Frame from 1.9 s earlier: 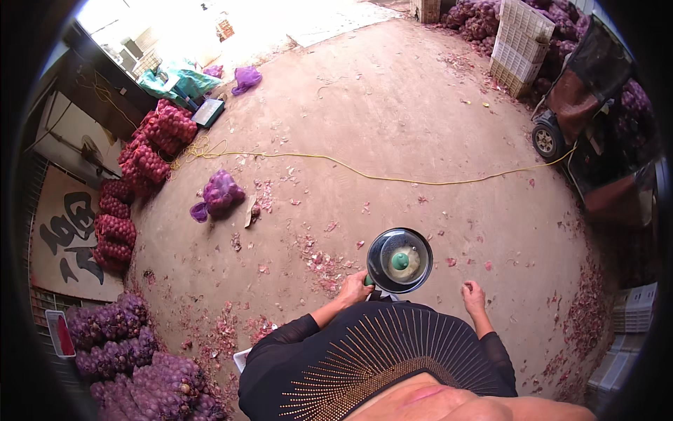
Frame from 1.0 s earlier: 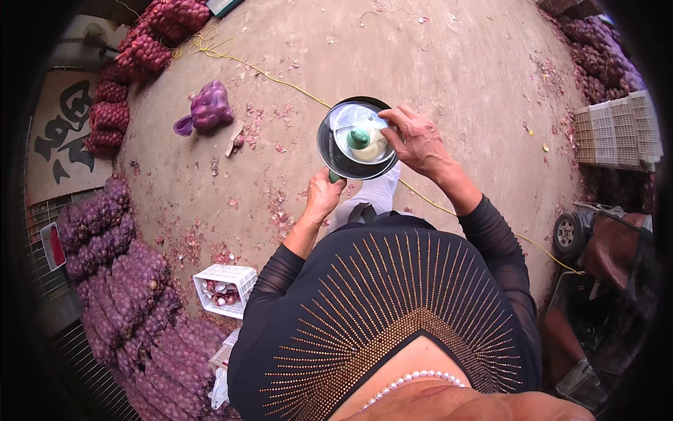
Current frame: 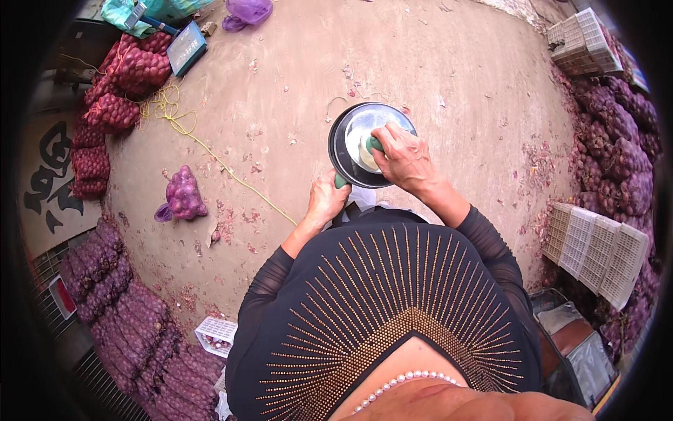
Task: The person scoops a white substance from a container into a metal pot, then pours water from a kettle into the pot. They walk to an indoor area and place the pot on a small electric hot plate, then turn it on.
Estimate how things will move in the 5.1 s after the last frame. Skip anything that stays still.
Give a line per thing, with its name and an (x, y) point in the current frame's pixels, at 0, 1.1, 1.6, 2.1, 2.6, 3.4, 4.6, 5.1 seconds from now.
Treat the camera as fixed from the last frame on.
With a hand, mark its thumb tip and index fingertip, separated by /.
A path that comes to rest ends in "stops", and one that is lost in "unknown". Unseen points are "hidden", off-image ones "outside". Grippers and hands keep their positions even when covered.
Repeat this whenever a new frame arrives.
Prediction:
green electric cooking pot: (368, 145) outside outside outside hidden hidden hidden hidden
glass lid with green knob: (375, 144) outside outside hidden hidden hidden hidden hidden
metal bowl holding a bun: (369, 142) outside outside outside hidden hidden hidden hidden
left hand: (347, 184)/(345, 176) outside outside outside unknown
right hand: (376, 150)/(378, 138) outside outside unknown

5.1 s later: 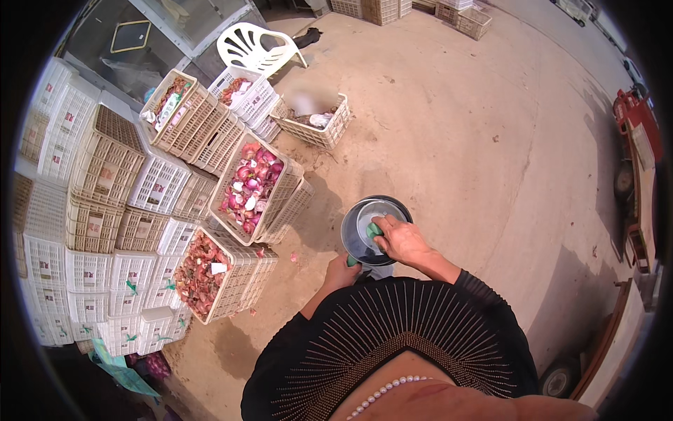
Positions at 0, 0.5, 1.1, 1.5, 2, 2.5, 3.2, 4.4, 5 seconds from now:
green electric cooking pot: (376, 229) (384, 80) (363, 15) outside outside outside outside (199, 23) (178, 45)
glass lid with green knob: (374, 230) (381, 69) (361, 7) outside outside outside outside (197, 21) (176, 44)
metal bowl holding a bun: (380, 224) (388, 89) (365, 24) (356, 0) outside outside outside (201, 27) (181, 48)
left hand: (360, 265)/(357, 257) (371, 111)/(370, 110) (361, 33)/(358, 35) (352, 6)/(350, 9) outside outside outside (206, 24)/(205, 26) (183, 46)/(183, 48)
right hand: (378, 239)/(378, 222) (389, 77)/(386, 68) (366, 11)/(361, 8) outside outside outside outside (198, 22)/(197, 22) (177, 44)/(176, 44)

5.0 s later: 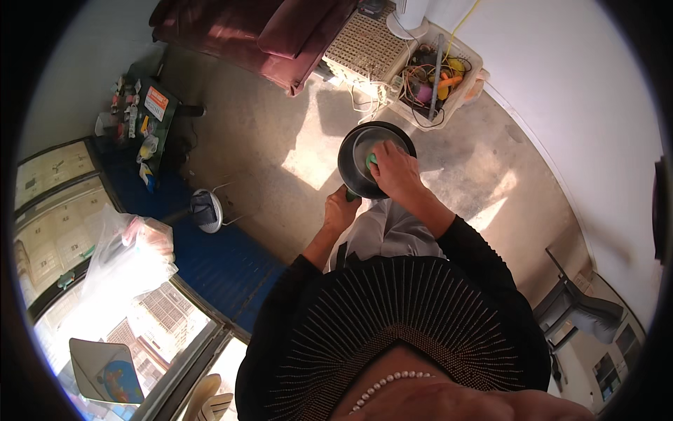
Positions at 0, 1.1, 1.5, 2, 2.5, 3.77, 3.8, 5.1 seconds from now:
green electric cooking pot: (375, 159) (359, 49) (363, 48) (366, 39) stops
glass lid with green knob: (374, 160) (392, 75) (401, 66) (395, 68) (397, 56) (398, 49) (398, 49) (399, 55)
metal bowl holding a bun: (377, 153) (363, 48) (365, 46) (367, 38) (363, 35) (346, 23) (346, 23) (364, 40)
left hand: (358, 196)/(352, 188) (342, 61)/(343, 58) (344, 60)/(344, 56) (352, 39)/(347, 39) (346, 36)/(343, 36) (329, 31)/(327, 31) (330, 31)/(327, 31) (349, 39)/(346, 40)
right hand: (372, 164)/(377, 153) (393, 79)/(398, 81) (397, 69)/(402, 68) (391, 71)/(394, 68) (396, 62)/(397, 56) (360, 47)/(361, 45) (362, 47)/(362, 44) (397, 61)/(402, 55)

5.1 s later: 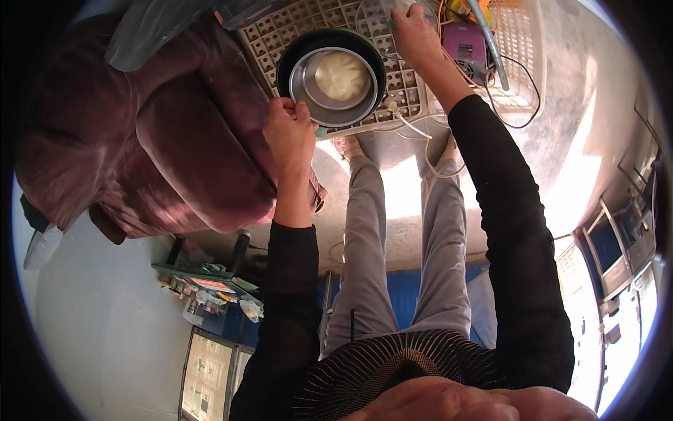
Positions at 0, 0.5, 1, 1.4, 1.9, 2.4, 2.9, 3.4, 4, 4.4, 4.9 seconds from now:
glass lid with green knob: (395, 23) (379, 91) (332, 83) (323, 86) (326, 86) (327, 83) (328, 81) (336, 75) stops
metal bowl holding a bun: (333, 86) (333, 82) (332, 84) (335, 79) (340, 72) stops
white power cord with plug: (392, 106) hidden hidden hidden hidden hidden hidden (393, 107) (385, 105) (375, 107) (349, 123)
left hand: (303, 103)/(300, 107) (310, 102)/(306, 107) (310, 103)/(309, 103) (301, 108)/(304, 95) (321, 110)/(290, 92) (320, 106)/(289, 87) (340, 116)/(301, 83) (338, 117)/(300, 86) (326, 116)/(290, 86) (318, 115)/(287, 84) (308, 112)/(272, 87)
right hand: (401, 34)/(396, 16) (391, 104)/(398, 88) (347, 97)/(344, 78) (336, 99)/(331, 79) (335, 99)/(333, 80) (330, 94)/(329, 76) (331, 96)/(331, 75) (404, 108)/(397, 96) (388, 118)/(396, 108) (379, 114)/(384, 110) (357, 127)/(348, 131)

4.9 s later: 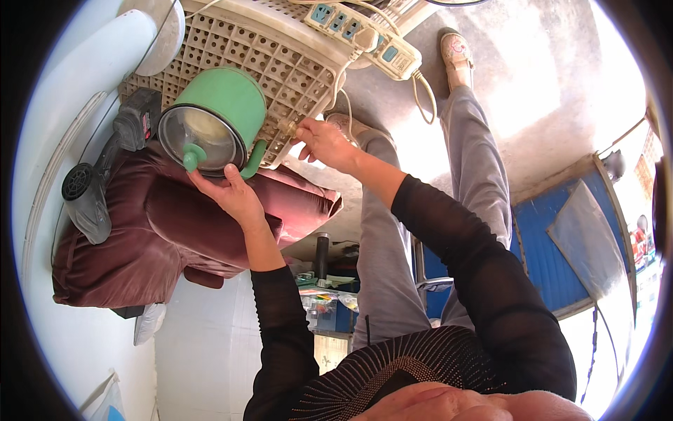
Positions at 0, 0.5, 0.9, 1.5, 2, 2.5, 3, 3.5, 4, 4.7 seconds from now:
white power cord with plug: (292, 128) (288, 115) (281, 107) (283, 106) (283, 106) (284, 104) (294, 103) (327, 125) stops
left hand: (227, 163)/(192, 165) (227, 153)/(195, 159) (228, 153)/(194, 158) (233, 149)/(192, 159) (239, 147)/(172, 144) (243, 149)/(176, 138) (247, 144)/(180, 132) (253, 137)/(180, 130) (252, 150)/(217, 157) (236, 113)/(214, 108)
right hand: (296, 131)/(296, 137) (293, 120)/(297, 122) (286, 113)/(291, 113) (291, 107)/(295, 99) (296, 108)/(298, 106) (294, 108)/(297, 106) (303, 100)/(304, 98) (297, 71)/(297, 65) (219, 133)/(182, 127) (207, 141)/(182, 120)

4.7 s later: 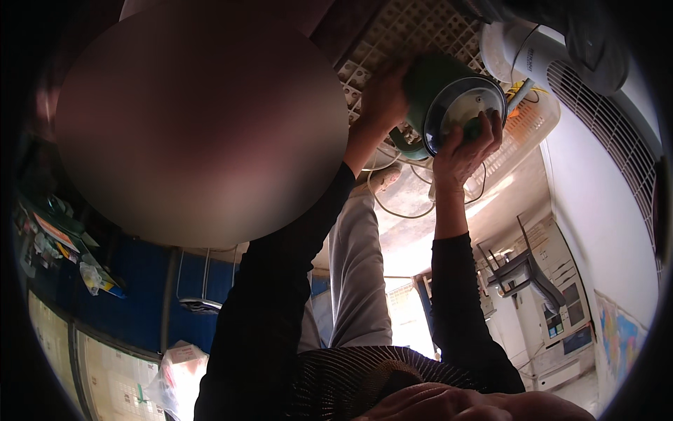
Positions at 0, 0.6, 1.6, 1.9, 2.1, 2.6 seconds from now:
left hand: (403, 81)/(413, 55) (393, 91)/(404, 66) (286, 271)/(296, 255) (242, 332)/(255, 316) (219, 345)/(227, 328) (354, 310)/(359, 293)
right hand: (458, 122)/(485, 111) (455, 121)/(481, 111) (383, 267)/(385, 257) (353, 325)/(352, 317) (363, 346)/(362, 339) (365, 349)/(363, 345)

